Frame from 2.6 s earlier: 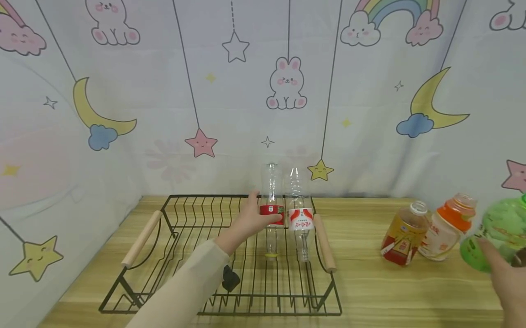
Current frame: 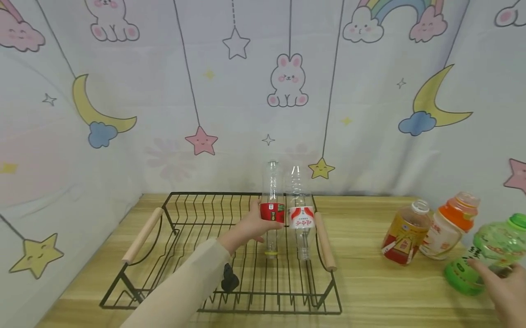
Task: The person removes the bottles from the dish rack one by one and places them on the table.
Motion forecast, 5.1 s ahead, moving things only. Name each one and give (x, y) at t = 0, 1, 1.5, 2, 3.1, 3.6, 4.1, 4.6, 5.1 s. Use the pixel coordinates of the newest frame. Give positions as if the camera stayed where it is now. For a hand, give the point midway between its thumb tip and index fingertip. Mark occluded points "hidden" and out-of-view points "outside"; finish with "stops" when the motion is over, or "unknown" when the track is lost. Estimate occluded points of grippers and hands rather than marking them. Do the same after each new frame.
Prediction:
green plastic tea bottle: (487, 253) (509, 269) stops
clear bottle with red label and yellow neck ring: (273, 209) (270, 201) (277, 198) (286, 205) (304, 226) (312, 237) (316, 242) (322, 240) (348, 231)
left hand: (267, 210) (265, 203) (270, 201) (278, 207) (294, 229) (304, 239) (304, 245) (308, 239) (305, 205)

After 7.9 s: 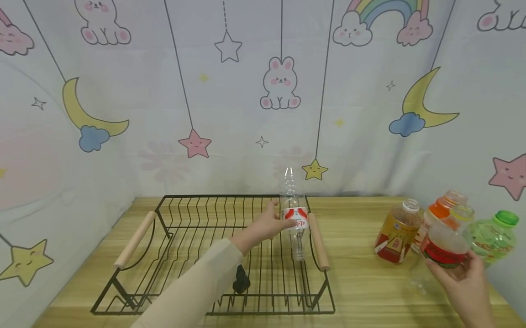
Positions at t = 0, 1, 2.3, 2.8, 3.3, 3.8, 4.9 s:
clear water bottle with white and red label: (295, 215) (295, 214) (293, 214) (289, 208) (281, 204) (282, 204) (304, 231)
left hand: (282, 209) (286, 214) (284, 213) (281, 209) (274, 205) (275, 203) (293, 224)
right hand: (433, 247) (438, 250) (440, 249) (453, 240) (467, 229) (443, 199) (337, 209)

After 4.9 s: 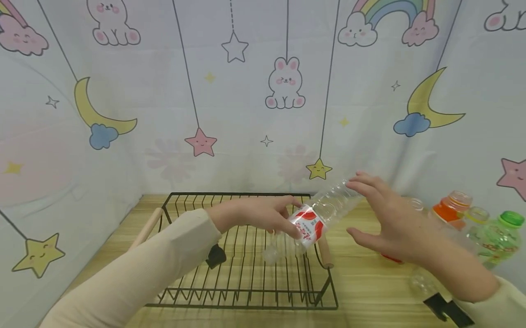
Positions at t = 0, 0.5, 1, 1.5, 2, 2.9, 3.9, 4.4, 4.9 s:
clear water bottle with white and red label: (311, 220) (318, 228) (323, 231) (325, 231) (363, 216) (370, 225) (371, 232) stops
left hand: (297, 221) (303, 226) (307, 228) (302, 224) (281, 222) (273, 288) (267, 295) stops
right hand: (341, 207) (322, 222) (322, 229) (323, 229) (353, 216) (367, 225) (370, 233) stops

